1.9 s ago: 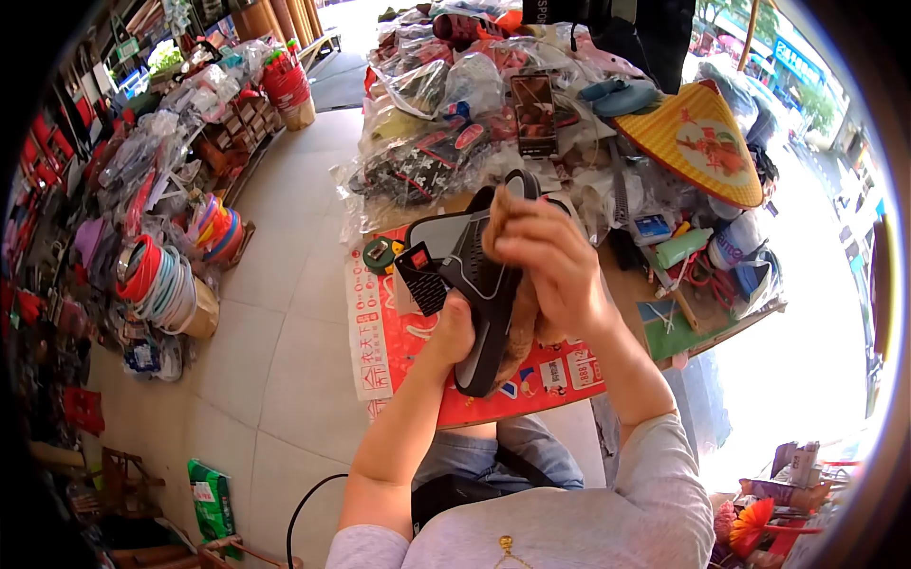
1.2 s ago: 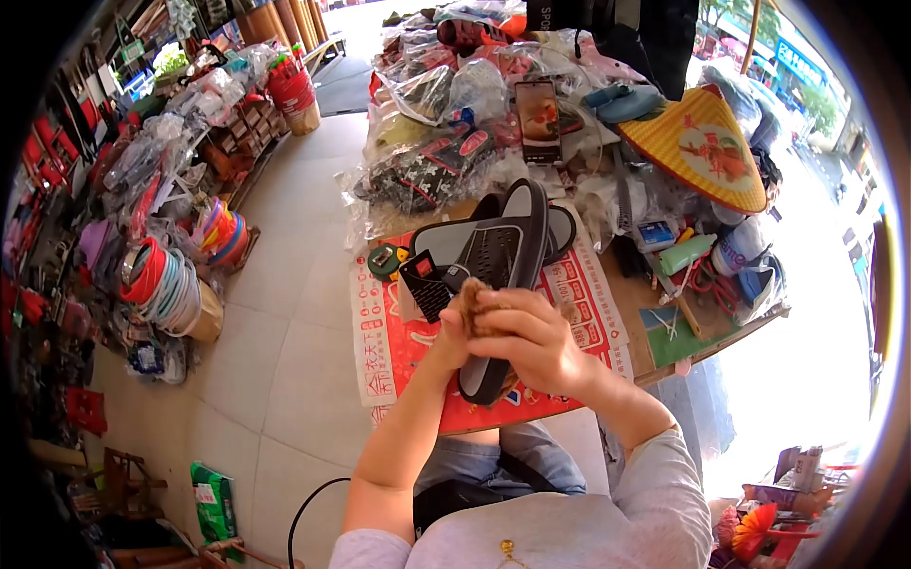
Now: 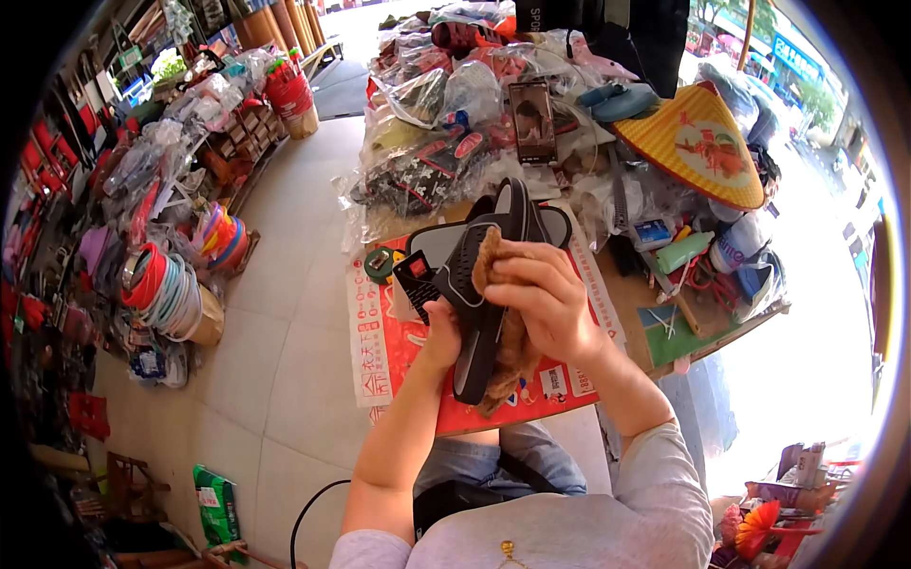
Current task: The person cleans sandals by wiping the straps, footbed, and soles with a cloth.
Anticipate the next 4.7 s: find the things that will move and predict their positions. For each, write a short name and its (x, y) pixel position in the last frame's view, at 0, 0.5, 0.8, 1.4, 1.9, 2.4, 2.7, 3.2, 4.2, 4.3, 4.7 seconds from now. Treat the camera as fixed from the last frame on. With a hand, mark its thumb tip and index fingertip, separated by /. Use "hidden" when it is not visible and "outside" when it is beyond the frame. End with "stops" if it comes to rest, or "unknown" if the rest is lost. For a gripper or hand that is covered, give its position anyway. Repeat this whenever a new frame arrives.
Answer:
black and gray slide sandal: (481, 292) (478, 292) (468, 289) (497, 295) (490, 302) (449, 281) (453, 287) (432, 286) (418, 277) (422, 272) (436, 281)
brown cloth: (508, 341) (506, 330) (496, 349) (551, 282) (530, 318) (518, 340) (511, 338) (500, 351) (518, 377) (528, 373) (504, 339)
left hand: (417, 304)/(481, 257) (429, 298)/(476, 256) (428, 293)/(476, 266) (477, 334)/(482, 279) (455, 336)/(471, 284) (400, 298)/(433, 244) (395, 286)/(438, 248) (373, 283)/(409, 255) (369, 267)/(409, 239) (376, 264)/(412, 237) (399, 270)/(435, 250)
right hand: (503, 320)/(486, 305) (501, 286)/(486, 277) (499, 315)/(474, 310) (560, 217)/(544, 203) (552, 235)/(542, 207) (517, 259)/(504, 231) (511, 269)/(507, 238) (494, 290)/(491, 254) (504, 322)/(489, 304) (512, 319)/(498, 301) (466, 268)/(466, 243)

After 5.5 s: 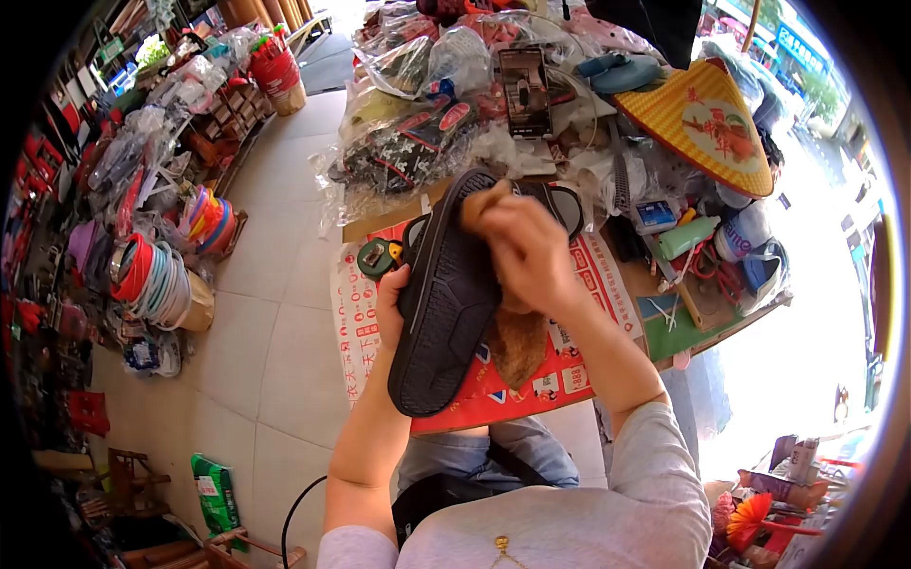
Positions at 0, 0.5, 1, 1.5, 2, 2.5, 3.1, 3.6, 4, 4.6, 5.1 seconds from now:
brown cloth: (515, 324) (506, 339) (509, 310) (482, 332) (502, 375) (502, 378) (501, 380) (493, 360) (495, 346) (501, 310) (502, 316)
right hand: (492, 241)/(483, 227) (461, 289)/(445, 284) (435, 345)/(418, 340) (431, 412)/(411, 407) (441, 349)/(422, 340) (441, 351)/(425, 340) (457, 352)/(432, 341) (462, 321)/(439, 312) (474, 292)/(451, 284) (505, 254)/(491, 228) (495, 265)/(489, 236)

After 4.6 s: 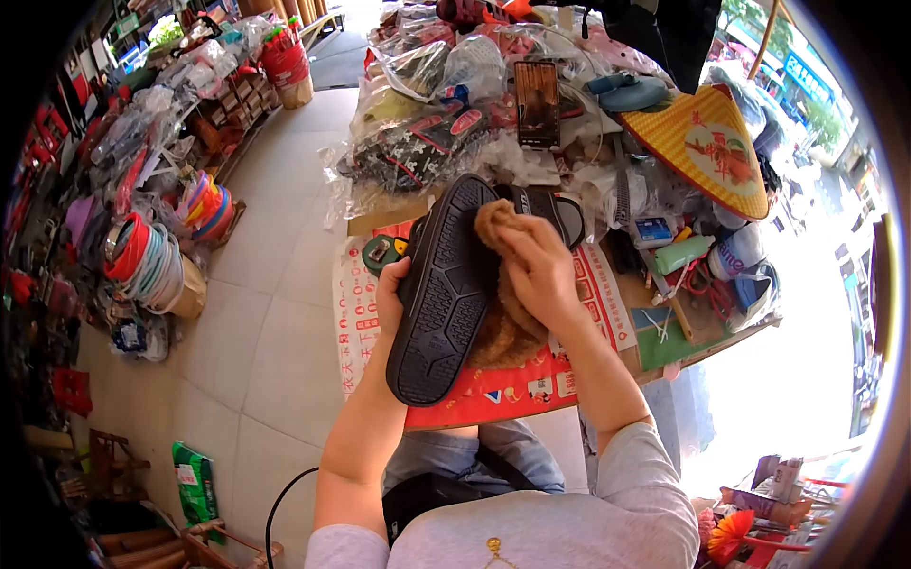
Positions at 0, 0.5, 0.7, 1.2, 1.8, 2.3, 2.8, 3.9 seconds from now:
right hand: (511, 257)/(500, 230) (500, 267)/(496, 239) (494, 273)/(488, 245) (494, 275)/(489, 247) unknown

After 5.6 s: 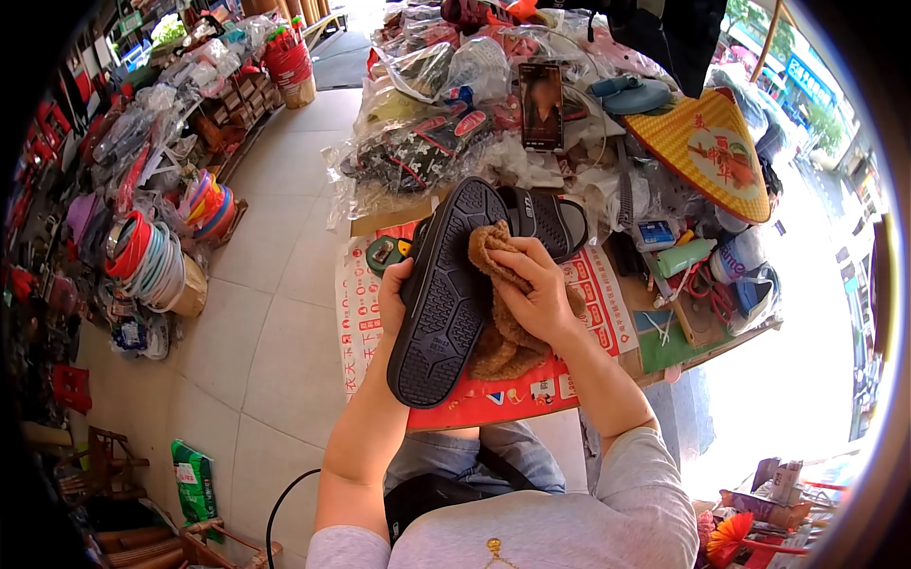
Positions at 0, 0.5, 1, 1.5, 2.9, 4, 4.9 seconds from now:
brown cloth: (505, 320) (506, 320) (506, 321) hidden (505, 321) (505, 321) (520, 290)

